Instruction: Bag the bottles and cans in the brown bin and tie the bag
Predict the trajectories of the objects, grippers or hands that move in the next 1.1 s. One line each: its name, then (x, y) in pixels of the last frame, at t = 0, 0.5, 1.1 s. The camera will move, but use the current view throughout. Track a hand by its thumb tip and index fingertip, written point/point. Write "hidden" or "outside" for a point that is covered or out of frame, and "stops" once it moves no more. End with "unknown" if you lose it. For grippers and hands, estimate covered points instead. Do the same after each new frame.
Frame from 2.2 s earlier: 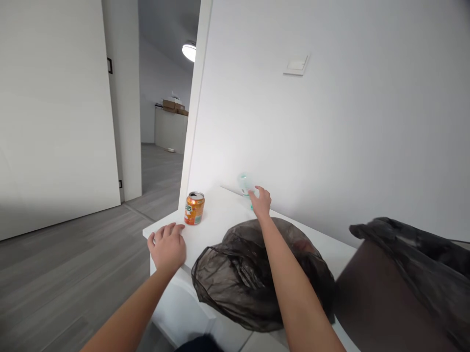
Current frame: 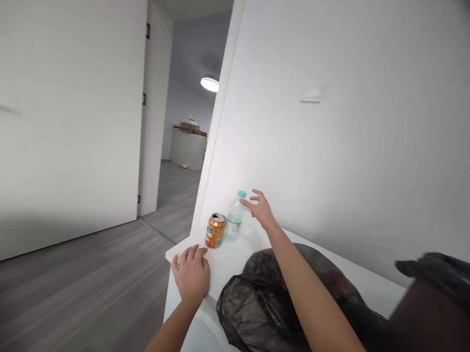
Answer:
loose black trash bag: (294, 301) (294, 301) (287, 292)
left hand: (202, 258)/(209, 251) (204, 249)/(208, 243) (207, 250)/(212, 242)
right hand: (243, 199)/(253, 191) (327, 314)/(316, 321) (337, 314)/(340, 309)

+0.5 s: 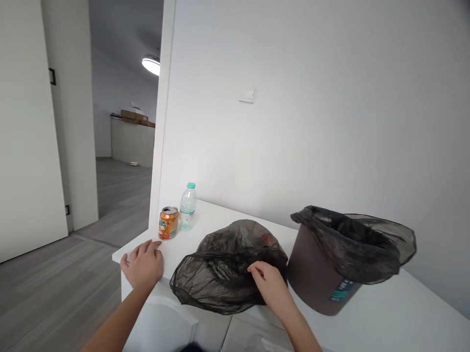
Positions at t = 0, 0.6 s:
right hand: (250, 267)/(245, 275) (262, 267)/(265, 264)

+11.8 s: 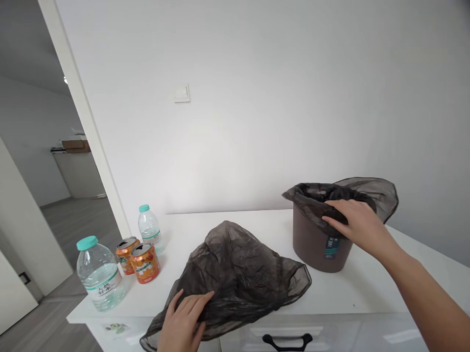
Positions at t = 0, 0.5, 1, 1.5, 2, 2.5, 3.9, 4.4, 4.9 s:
loose black trash bag: (231, 281) (227, 273) (240, 271) (245, 283) (242, 287) (240, 286) (243, 288) (237, 291) (220, 289)
left hand: (198, 319)/(215, 296) (166, 305)/(177, 290) (153, 304)/(173, 282) (221, 295)/(229, 270) (241, 306)/(244, 280) (228, 252)/(228, 240) (226, 295)/(221, 266) (336, 318)/(331, 305) (216, 264)/(214, 260)
right hand: (326, 214)/(323, 205) (298, 280)/(271, 264) (341, 284)/(310, 269) (281, 266)/(268, 249) (227, 241)/(228, 233) (228, 242)/(229, 234) (317, 278)/(312, 269) (344, 304)/(329, 286) (278, 276)/(272, 255)

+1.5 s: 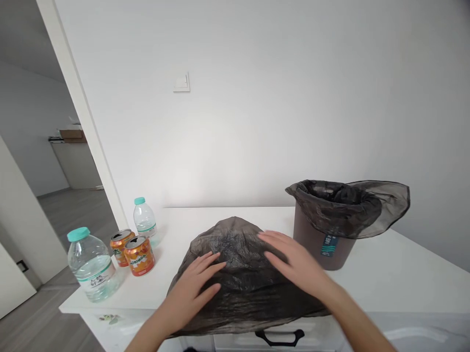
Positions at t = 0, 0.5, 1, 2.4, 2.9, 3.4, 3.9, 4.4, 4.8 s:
loose black trash bag: (239, 279) (235, 283) (233, 281) (236, 284) (230, 286) (212, 284) (191, 295) (199, 290) (201, 273)
left hand: (213, 291)/(222, 266) (233, 302)/(237, 276) (223, 247)/(224, 236) (219, 290)/(215, 262) (327, 315)/(323, 303) (209, 259)/(208, 255) (136, 314)/(132, 306) (178, 272)/(180, 260) (220, 260)/(216, 248)
right hand: (275, 263)/(263, 246) (222, 237)/(224, 229) (223, 238)/(225, 229) (310, 276)/(306, 267) (336, 302)/(322, 283) (271, 273)/(266, 252) (214, 251)/(211, 238) (213, 254)/(211, 245) (223, 240)/(222, 233)

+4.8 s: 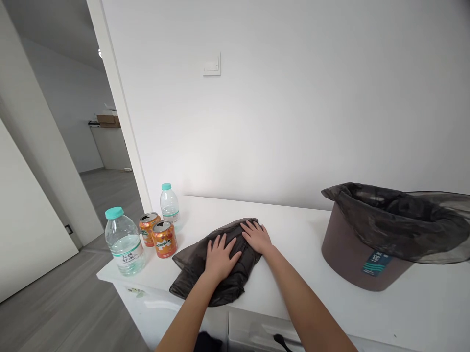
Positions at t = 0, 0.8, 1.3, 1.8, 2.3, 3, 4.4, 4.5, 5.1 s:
loose black trash bag: (219, 260) (230, 252) (246, 241) (233, 250) (238, 246) (237, 248) (254, 255) stops
right hand: (243, 232)/(241, 224) (270, 218)/(274, 218) (273, 211)/(273, 206) (250, 231)/(243, 222) (242, 242)/(241, 232) (248, 271)/(247, 244) (262, 258)/(258, 244) (262, 258)/(258, 244) (273, 260)/(271, 245)

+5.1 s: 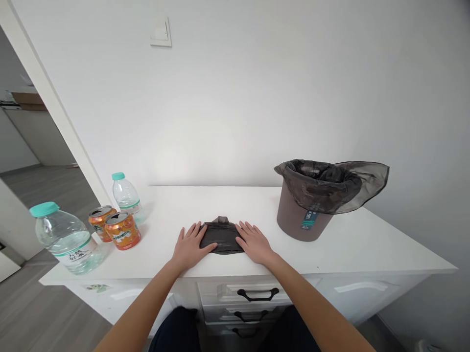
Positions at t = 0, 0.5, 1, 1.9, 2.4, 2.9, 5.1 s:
clear plastic bottle with teal cap: (66, 240) (66, 240) (66, 240) (66, 240) hidden hidden (187, 144)
orange soda can: (123, 231) (123, 231) (123, 231) (123, 231) (123, 231) hidden (214, 251)
loose black trash bag: (222, 237) (218, 237) (222, 235) (218, 235) (263, 214) (293, 196) (292, 217)
brown bin with black liner: (310, 200) (310, 200) (310, 200) (308, 200) (363, 208) (378, 207) (212, 203)
left hand: (217, 244)/(208, 225) (227, 230)/(229, 220) (212, 237)/(213, 221) (242, 260)/(239, 238) (290, 228)/(281, 216) (303, 194)/(299, 186) (196, 146)/(160, 124)

